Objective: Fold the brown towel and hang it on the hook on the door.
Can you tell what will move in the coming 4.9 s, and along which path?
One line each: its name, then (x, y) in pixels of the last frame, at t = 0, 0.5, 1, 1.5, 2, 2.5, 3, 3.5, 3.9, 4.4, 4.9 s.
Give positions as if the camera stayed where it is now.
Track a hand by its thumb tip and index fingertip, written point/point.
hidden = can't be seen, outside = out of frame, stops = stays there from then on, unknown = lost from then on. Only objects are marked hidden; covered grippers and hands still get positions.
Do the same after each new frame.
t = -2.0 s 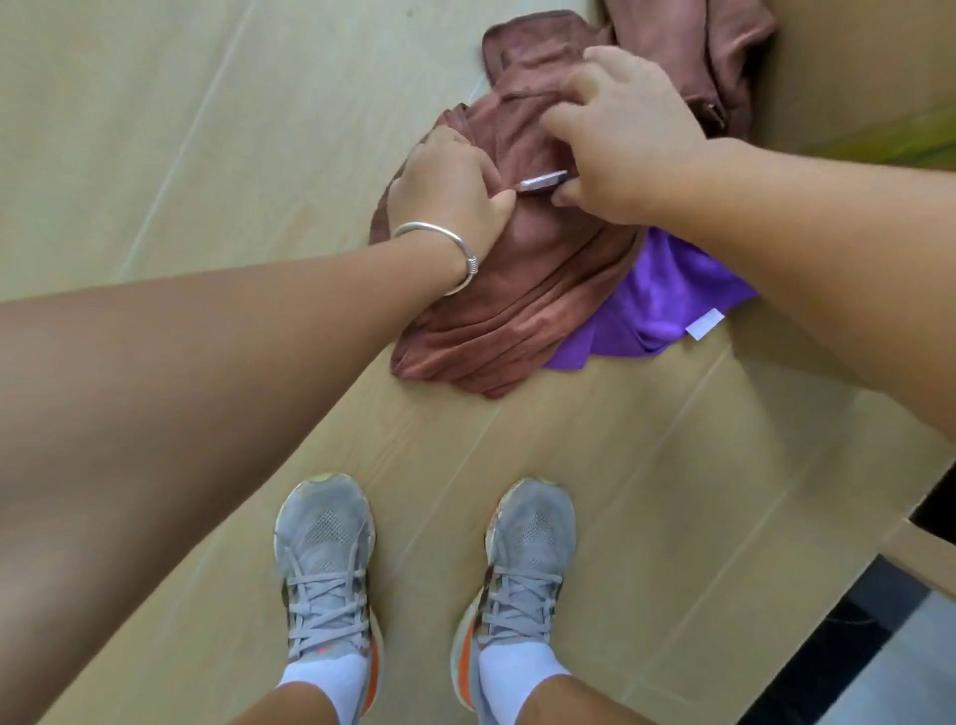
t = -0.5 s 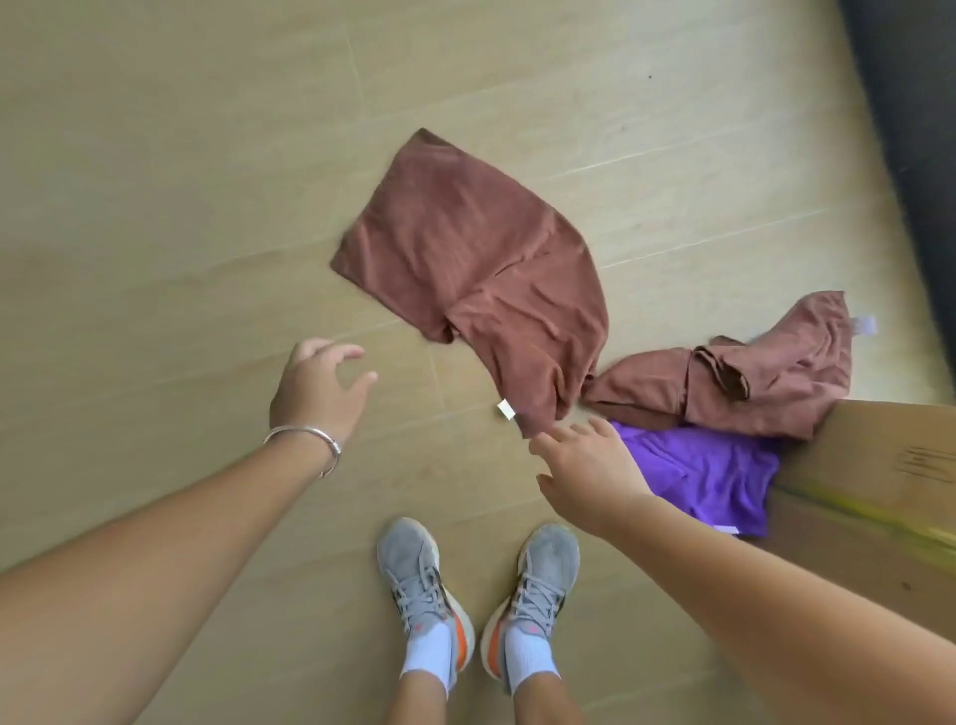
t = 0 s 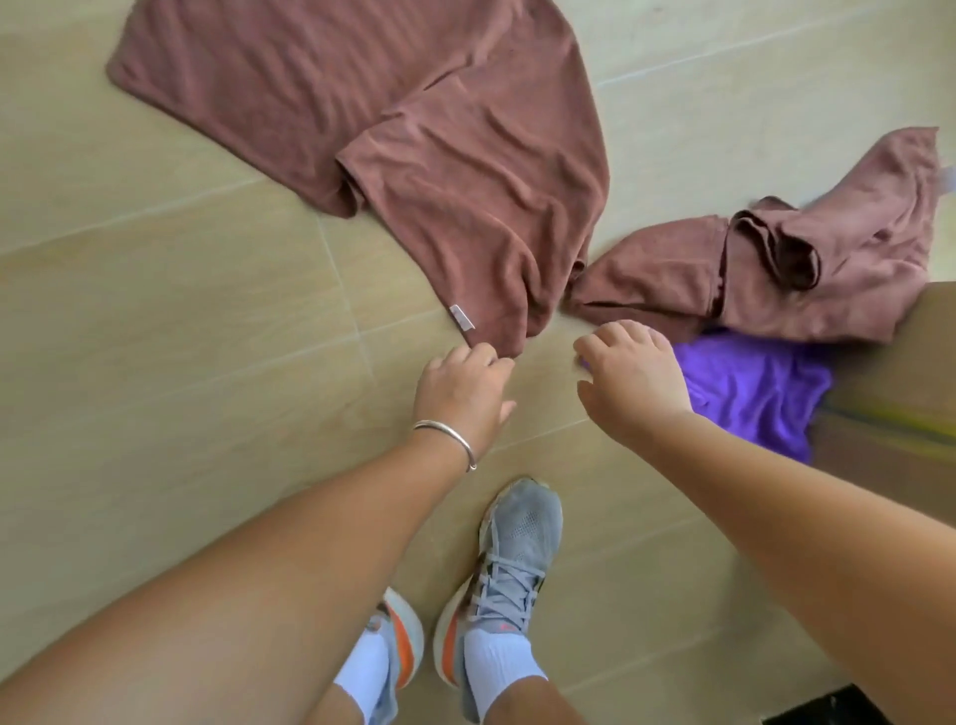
brown towel: (411, 120) (414, 154) (371, 154) (254, 117) outside hidden hidden outside (221, 438) (309, 335) (309, 325)
left hand: (516, 401)/(506, 366) (350, 358)/(358, 343) (266, 418)/(276, 409) outside/(48, 408) unknown
right hand: (589, 379)/(583, 354) (537, 381)/(536, 351) (396, 405)/(418, 348) (171, 406)/(262, 357) (226, 170)/(246, 157) unknown

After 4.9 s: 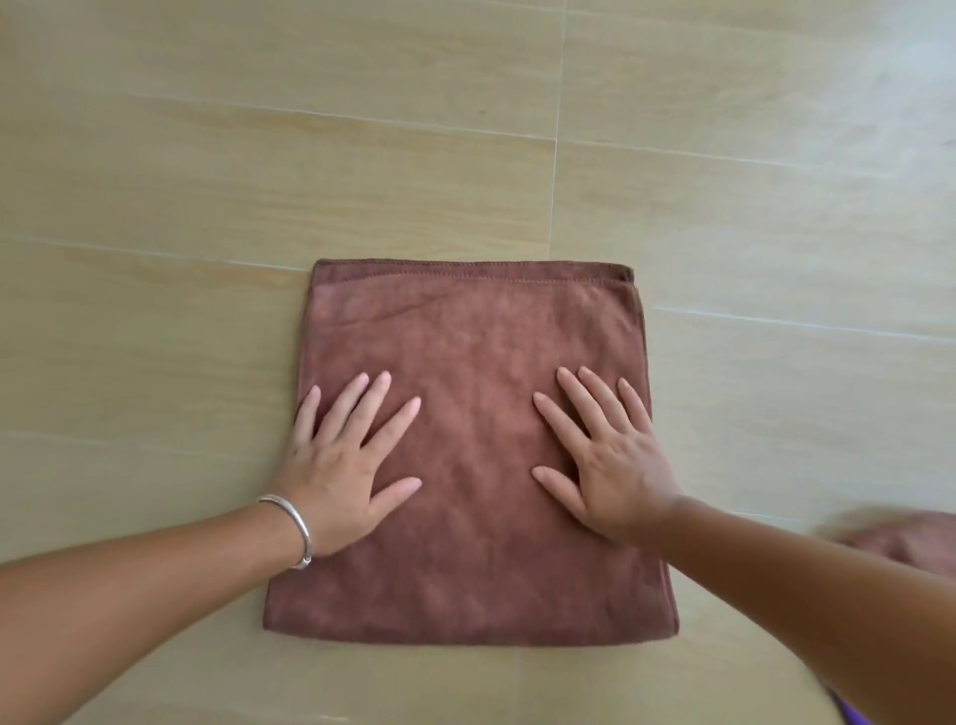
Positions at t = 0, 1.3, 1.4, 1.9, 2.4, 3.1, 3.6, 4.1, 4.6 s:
brown towel: (472, 451) (474, 264) (475, 219) hidden hidden hidden hidden hidden hidden
left hand: (412, 481)/(405, 407) (210, 386)/(217, 363) (56, 232)/(70, 246) unknown
right hand: (538, 471)/(544, 404) (701, 369)/(676, 338) (870, 252)/(794, 230) unknown

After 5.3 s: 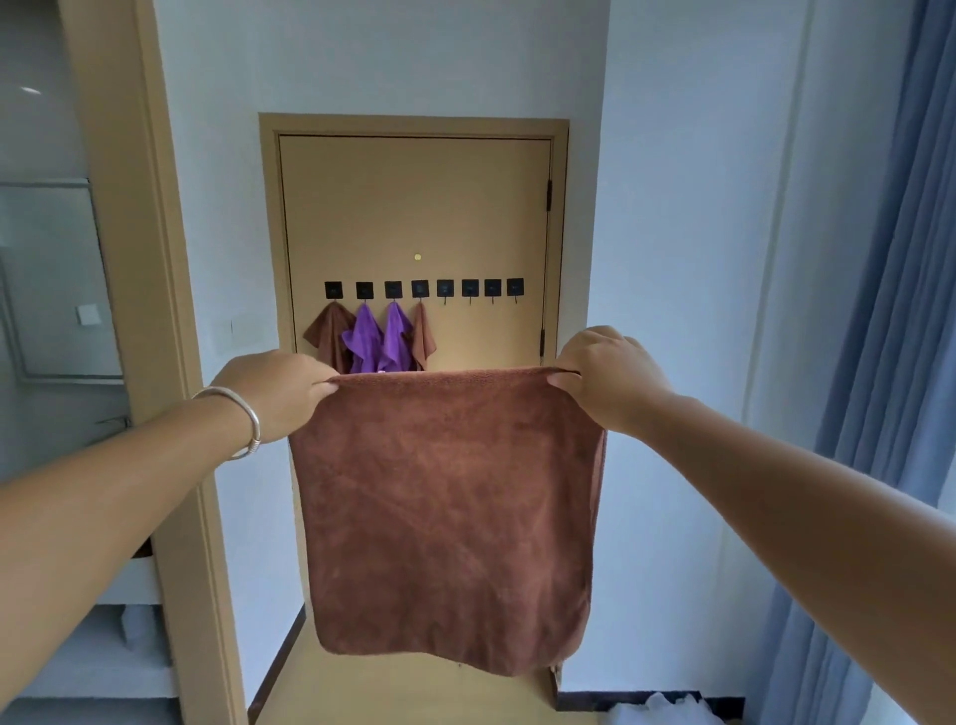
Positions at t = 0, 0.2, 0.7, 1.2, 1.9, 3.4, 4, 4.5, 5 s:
brown towel: (448, 516) (462, 462) (442, 391) (402, 359) (425, 343) (440, 342) stops
left hand: (331, 373)/(331, 398) (363, 345)/(358, 366) (380, 333)/(374, 349) (364, 313)/(365, 323) (387, 308)/(398, 307) (438, 324)/(435, 324) (445, 330)/(441, 326) (436, 342)/(437, 338) (457, 319)/(458, 304)
right hand: (550, 369)/(557, 381) (535, 339)/(546, 355) (494, 329)/(499, 340) (453, 313)/(457, 320) (465, 302)/(464, 305) (454, 319)/(450, 313) (454, 316)/(451, 314) (452, 335)/(452, 326) (470, 328)/(476, 313)

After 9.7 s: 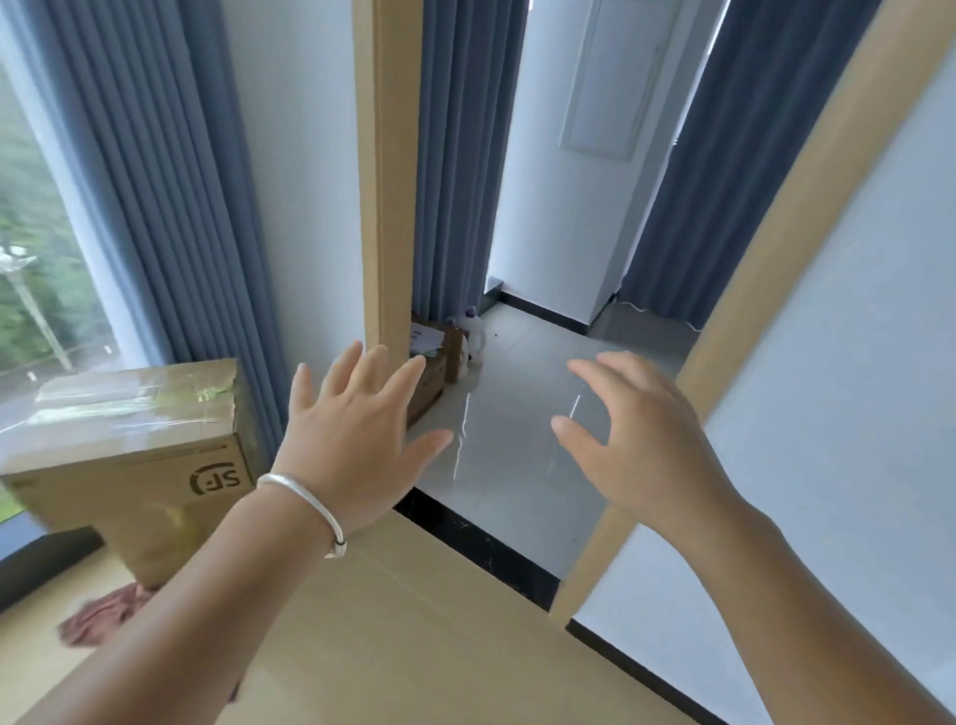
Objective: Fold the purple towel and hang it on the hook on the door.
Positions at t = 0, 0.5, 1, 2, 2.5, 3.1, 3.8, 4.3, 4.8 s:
purple towel: (211, 616) (211, 616) (211, 616) (211, 616) (217, 618) (52, 710) outside outside outside
left hand: (451, 421)/(421, 347) (233, 393)/(170, 359) (45, 518)/outside (230, 662)/(216, 672) (230, 671)/(223, 677) outside outside outside outside
right hand: (557, 415)/(572, 361) (321, 361)/(310, 329) (150, 452)/(130, 431) (240, 629)/(238, 616) (237, 636)/(237, 631) outside outside outside outside

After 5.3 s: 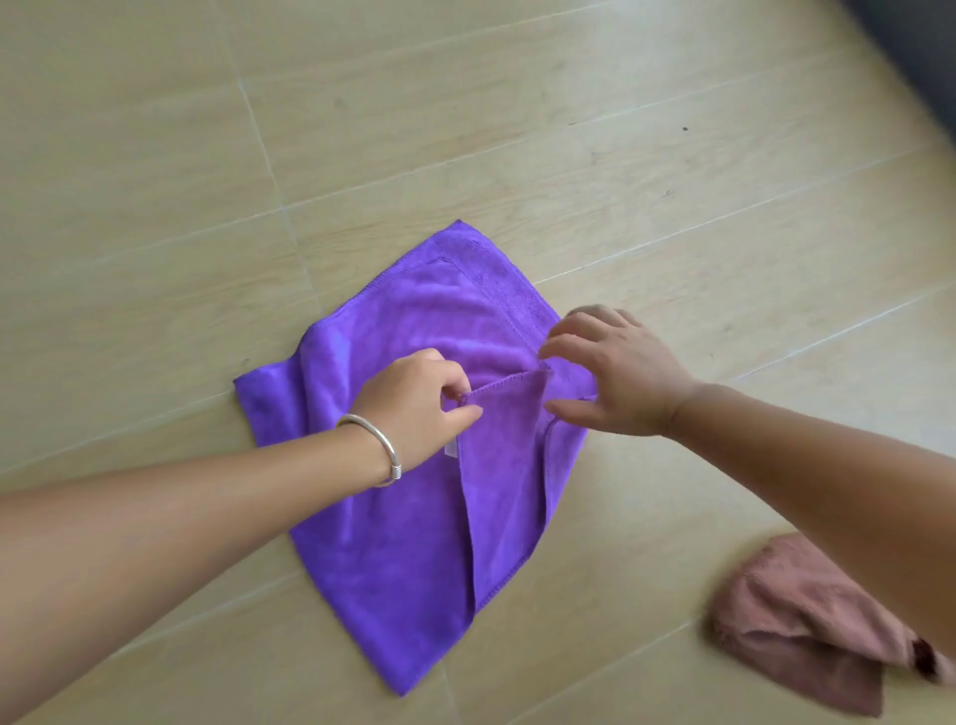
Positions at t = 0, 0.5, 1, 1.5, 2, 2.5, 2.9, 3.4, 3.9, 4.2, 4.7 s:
purple towel: (418, 448) hidden hidden hidden hidden outside outside (330, 576) (330, 576) (330, 576) (313, 555)
right hand: (550, 407)/(543, 365) (462, 77)/(426, 43) unknown

